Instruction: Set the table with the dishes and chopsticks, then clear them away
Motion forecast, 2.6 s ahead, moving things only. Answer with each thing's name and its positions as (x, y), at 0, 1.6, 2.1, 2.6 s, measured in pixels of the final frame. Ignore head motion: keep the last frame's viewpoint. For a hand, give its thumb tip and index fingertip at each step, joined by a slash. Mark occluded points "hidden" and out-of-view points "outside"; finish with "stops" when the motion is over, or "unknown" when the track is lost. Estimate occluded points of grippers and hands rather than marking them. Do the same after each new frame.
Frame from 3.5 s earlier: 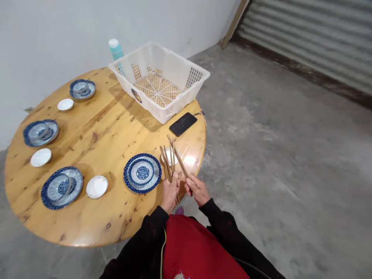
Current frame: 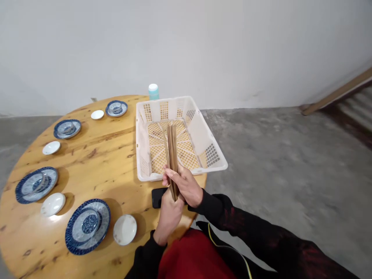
bundle of wooden chopsticks: (173, 160) (189, 151) (186, 153) (184, 161)
left hand: (185, 190)/(182, 196) (136, 231)/(136, 228) (132, 235)/(133, 232) (128, 270)/(133, 264)
right hand: (164, 169)/(165, 172) (191, 151)/(194, 151) (189, 153)/(189, 150) unknown

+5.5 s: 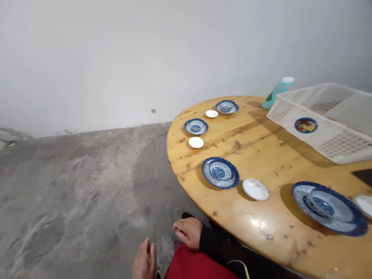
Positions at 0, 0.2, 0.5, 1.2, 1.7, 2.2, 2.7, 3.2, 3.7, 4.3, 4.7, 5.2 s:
small blue patterned bowl: (227, 105) (227, 105) (227, 105) (227, 105) (227, 105) (227, 105) (227, 105) (231, 101) (227, 102) (199, 127) stops
left hand: (150, 246)/(151, 240) (157, 210)/(158, 205) (138, 181)/(140, 180) (136, 133)/(139, 135) (151, 123)/(154, 126) (168, 109)/(169, 112) (203, 92)/(202, 95) (227, 94)/(223, 98) (222, 94)/(220, 96) (201, 111)/(205, 114) (202, 113)/(207, 115) (204, 114)/(206, 118)
right hand: (175, 233)/(172, 230) (164, 208)/(163, 207) (150, 173)/(149, 174) (142, 137)/(143, 138) (152, 128)/(153, 129) (167, 116)/(168, 117) (179, 121)/(179, 124) (178, 117)/(179, 121) (188, 113)/(189, 116) (197, 122)/(200, 127) (198, 124)/(202, 129) (201, 124)/(200, 127)

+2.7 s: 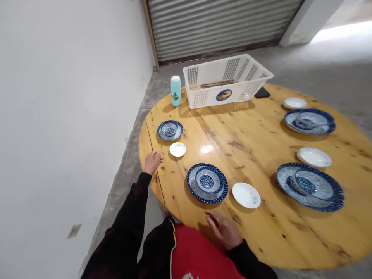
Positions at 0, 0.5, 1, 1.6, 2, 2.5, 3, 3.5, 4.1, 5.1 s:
small blue patterned bowl: (170, 129) (172, 129) (181, 133) (213, 181) (210, 180) (208, 176) (208, 194) (221, 229) outside (340, 190)
left hand: (160, 153)/(161, 156) (165, 129)/(166, 134) (173, 134)/(173, 136) (201, 170)/(202, 165) (200, 169)/(201, 163) (204, 167)/(203, 166) (200, 182)/(203, 184) (219, 222)/(220, 225) outside (334, 179)/(320, 180)
right hand: (207, 218)/(202, 214) (195, 215)/(195, 213) (203, 194)/(201, 193) (224, 184)/(226, 181) (222, 183)/(226, 180) (218, 178)/(218, 180) (220, 200)/(217, 198) (245, 248)/(238, 240) outside outside

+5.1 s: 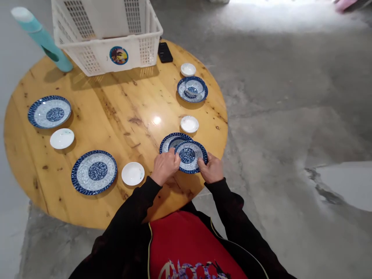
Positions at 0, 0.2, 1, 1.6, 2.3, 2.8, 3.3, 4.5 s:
small blue patterned bowl: (190, 157) (186, 151) (180, 151) (180, 153) (213, 181) (284, 180) (279, 148) (205, 77)
left hand: (176, 155)/(173, 155) (173, 152)/(171, 152) (170, 152)/(166, 145) (172, 150)/(172, 149) (206, 178)/(205, 173) (280, 180)/(275, 174) (278, 142)/(269, 146) (200, 81)/(196, 87)
right hand: (199, 158)/(199, 163) (196, 152)/(196, 155) (189, 150)/(190, 142) (186, 151)/(182, 149) (223, 179)/(215, 175) (294, 179)/(280, 175) (286, 145)/(272, 146) (211, 70)/(206, 75)

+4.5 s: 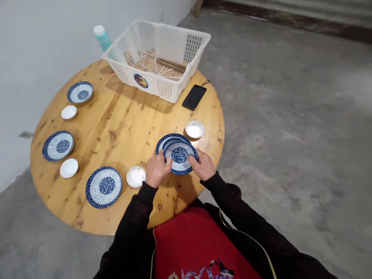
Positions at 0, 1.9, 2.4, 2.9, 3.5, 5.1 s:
small blue patterned bowl: (180, 157) (178, 152) (194, 171) (184, 177) (208, 167) (240, 35)
left hand: (167, 157)/(166, 157) (169, 155)/(166, 147) (189, 176)/(186, 167) (178, 181)/(174, 168) (200, 170)/(190, 158) unknown
right hand: (189, 157)/(187, 156) (185, 156)/(182, 146) (201, 174)/(195, 162) (191, 181)/(184, 167) (216, 172)/(205, 156) (242, 45)/(235, 51)

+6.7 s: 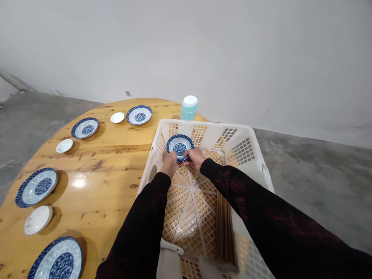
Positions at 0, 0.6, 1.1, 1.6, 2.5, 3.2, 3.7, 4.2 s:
right hand: (183, 156)/(184, 151) (182, 155)/(183, 150) (179, 151)/(183, 152) (208, 175)/(206, 170) outside outside outside outside

